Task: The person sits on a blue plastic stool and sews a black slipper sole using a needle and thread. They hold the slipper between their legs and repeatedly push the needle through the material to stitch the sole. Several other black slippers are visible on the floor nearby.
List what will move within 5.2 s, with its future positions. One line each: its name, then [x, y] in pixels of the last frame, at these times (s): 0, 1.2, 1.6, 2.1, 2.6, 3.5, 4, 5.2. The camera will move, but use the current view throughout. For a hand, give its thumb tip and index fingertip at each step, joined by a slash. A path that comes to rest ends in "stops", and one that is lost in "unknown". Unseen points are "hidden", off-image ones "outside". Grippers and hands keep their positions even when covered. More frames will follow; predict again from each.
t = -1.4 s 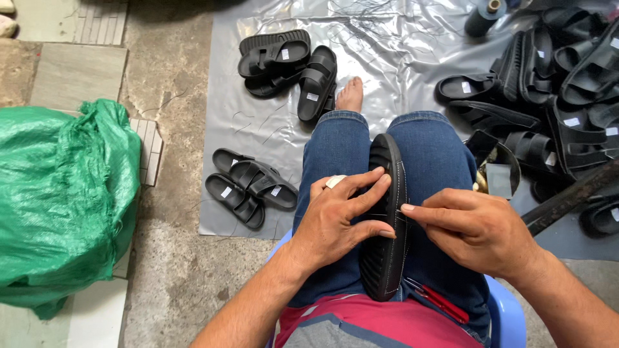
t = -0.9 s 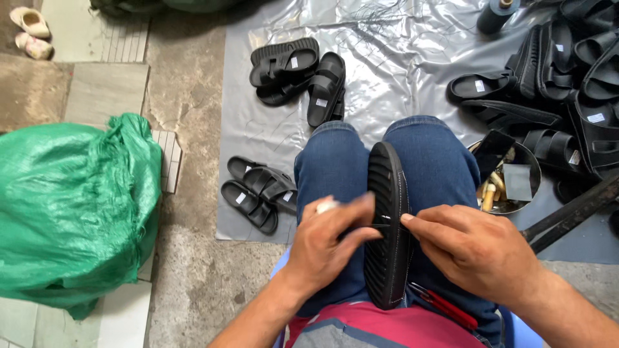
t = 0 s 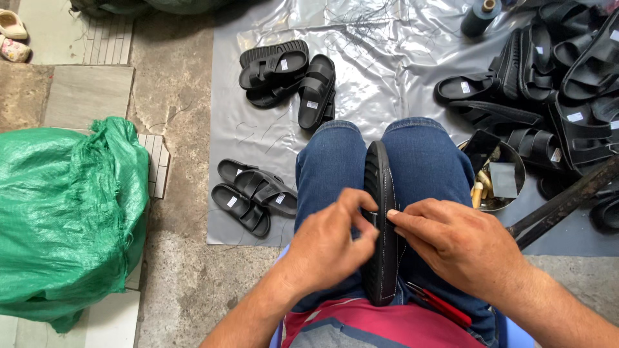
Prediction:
sewing awl needle: [385, 215] [412, 231] [417, 232] [435, 215] [420, 215] hidden hidden [389, 210]
thin sewing thread: [377, 220] [395, 240] [404, 243] [401, 221] [398, 217] hidden hidden [357, 226]
left hand: [368, 231]/[368, 205] [376, 256]/[378, 253] [351, 237]/[366, 207] [372, 263]/[371, 209] [365, 223]/[377, 197] [378, 230]/[379, 181] [394, 234]/[392, 186] [333, 245]/[338, 243]
right hand: [403, 233]/[392, 215] [407, 242]/[413, 245] [432, 227]/[426, 194] [411, 231]/[403, 210] [402, 219]/[403, 211] [432, 224]/[393, 209] [434, 232]/[407, 211] [415, 228]/[396, 210]

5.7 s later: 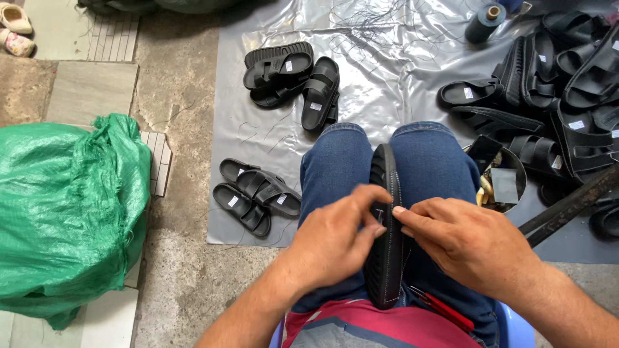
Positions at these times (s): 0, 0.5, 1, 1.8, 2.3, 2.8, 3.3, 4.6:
sewing awl needle: [397, 216] [401, 220] [405, 223] [419, 228] [419, 233] [413, 255] [418, 233] [422, 222]
thin sewing thread: [381, 217] [425, 223] [403, 220] [407, 224] [407, 234] [397, 248] [403, 247] [397, 227]
left hand: [376, 227]/[385, 196] [411, 237]/[412, 205] [392, 240]/[394, 233] [396, 237]/[398, 231] [399, 252]/[402, 247] [382, 254]/[385, 249] [385, 256]/[388, 251] [349, 263]/[363, 273]
right hand: [413, 235]/[398, 212] [479, 238]/[435, 199] [414, 228]/[416, 220] [419, 240]/[425, 249] [416, 244]/[429, 249] [399, 266]/[407, 277] [423, 242]/[416, 247] [405, 225]/[407, 217]

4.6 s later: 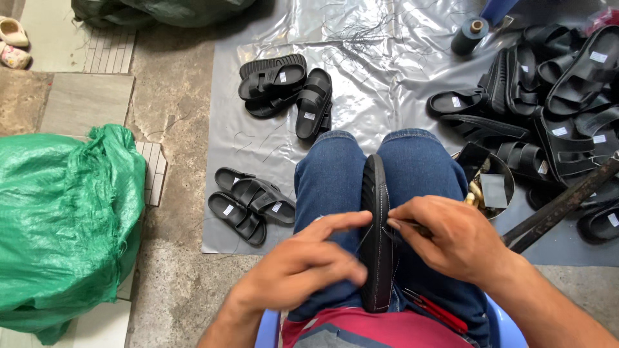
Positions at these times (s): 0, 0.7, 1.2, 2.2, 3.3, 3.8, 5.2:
sewing awl needle: [411, 224] [400, 224] [392, 224] [388, 217] hidden [420, 220] [424, 221]
thin sewing thread: [387, 229] [388, 227] [389, 226] hidden [408, 227] [399, 221] [395, 219]
left hand: [340, 264]/[354, 273] [306, 209]/[308, 230] [374, 240]/[377, 194] [384, 235]/[377, 193] [375, 234]/[392, 206] [390, 222]/[394, 219] [364, 234]/[384, 202]
right hand: [395, 227]/[397, 219] [421, 245]/[404, 210] [427, 234]/[391, 216] [405, 226]/[398, 217] [463, 244]/[423, 206] [413, 229]/[409, 233] [405, 226]/[405, 221]

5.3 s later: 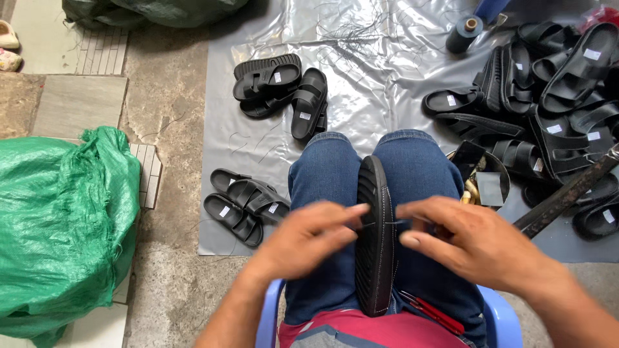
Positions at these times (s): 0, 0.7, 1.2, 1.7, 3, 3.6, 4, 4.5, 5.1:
sewing awl needle: [414, 223] hidden hidden [381, 213] [452, 196] [449, 222] [423, 206] [426, 213] [423, 213]
thin sewing thread: [389, 222] hidden hidden hidden [406, 212] [417, 206] [400, 211] [395, 212] [408, 233]
left hand: [343, 227]/[359, 205] [374, 238]/[375, 188] [384, 238]/[383, 192] [378, 236]/[373, 187] [396, 238]/[394, 197] [400, 218]/[401, 210] [395, 220]/[399, 208] [388, 214]/[389, 212] [385, 245]/[387, 238]
right hand: [408, 237]/[401, 222] [427, 229]/[391, 213] [429, 237]/[400, 214] [397, 223]/[390, 211] [473, 218]/[431, 189] [457, 234]/[427, 185] [410, 212]/[405, 213] [410, 219]/[399, 210] [447, 222]/[452, 235]

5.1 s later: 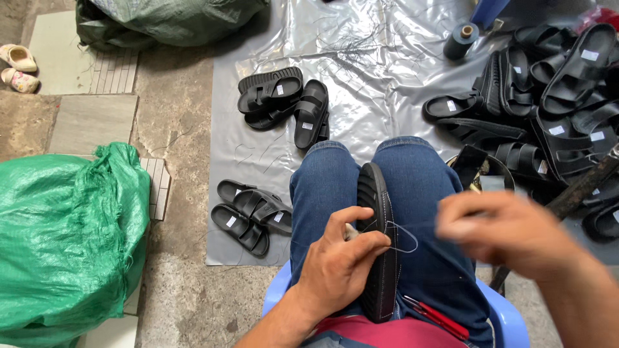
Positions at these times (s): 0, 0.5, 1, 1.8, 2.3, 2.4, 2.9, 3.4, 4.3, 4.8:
black slipper with white stitching: [377, 243] [378, 245] [377, 238] [365, 229] [364, 225] [361, 223] [363, 218] stops
sewing awl needle: [419, 217] [417, 216] [418, 219] [398, 237] [380, 221] [374, 218] hidden hidden [377, 209] [431, 199]
thin sewing thread: [404, 237] [395, 232] [389, 217] [380, 223] [375, 227] [372, 225] hidden hidden [358, 213] [398, 206]
left hand: [382, 249]/[384, 242] [347, 255]/[364, 264] [363, 229]/[377, 202] [372, 256]/[356, 210] [342, 239]/[335, 195] [357, 242]/[348, 192] [365, 232]/[355, 185] [375, 225]/[367, 180] [347, 216]/[345, 196] [380, 229]/[377, 190]
right hand: [442, 225]/[447, 237] [402, 220]/[401, 211] [405, 217]/[400, 215] [389, 240]/[388, 243] [413, 232]/[380, 216] [407, 228]/[375, 215] [404, 226]/[381, 208] [395, 211]/[382, 201] [396, 224]/[385, 207] [463, 220]/[425, 186]

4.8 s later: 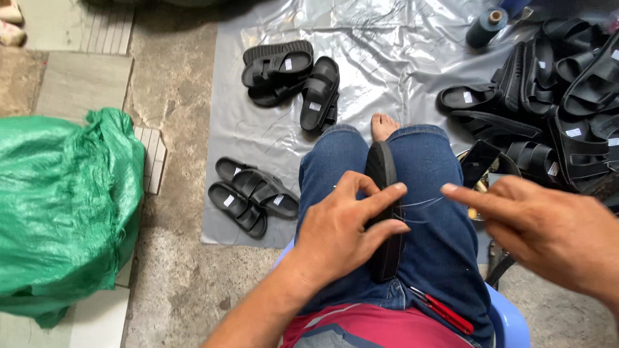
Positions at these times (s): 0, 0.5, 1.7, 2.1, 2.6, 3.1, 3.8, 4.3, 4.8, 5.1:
sewing awl needle: [455, 198] [428, 214] hidden [412, 198] [397, 204] [400, 201] [404, 197] [395, 198] [437, 204] [463, 207]
thin sewing thread: [418, 203] [403, 215] hidden [391, 205] hidden hidden [376, 213] [384, 200] [420, 204] [425, 200]
left hand: [402, 229]/[401, 186] [389, 221]/[390, 215] [371, 218]/[386, 191] [326, 189]/[324, 161] [384, 222]/[383, 178] [397, 222]/[391, 176] [351, 227]/[355, 224] [378, 209]/[374, 184] [412, 226]/[409, 181] [407, 210]/[410, 201]
right hand: [488, 223]/[450, 183] [419, 216]/[415, 220] [440, 176]/[443, 190] [446, 216]/[409, 190] [435, 214]/[396, 199] [435, 212]/[408, 198] [430, 213]/[412, 197] [420, 216]/[403, 195] [483, 214]/[440, 178] [450, 227]/[432, 165]

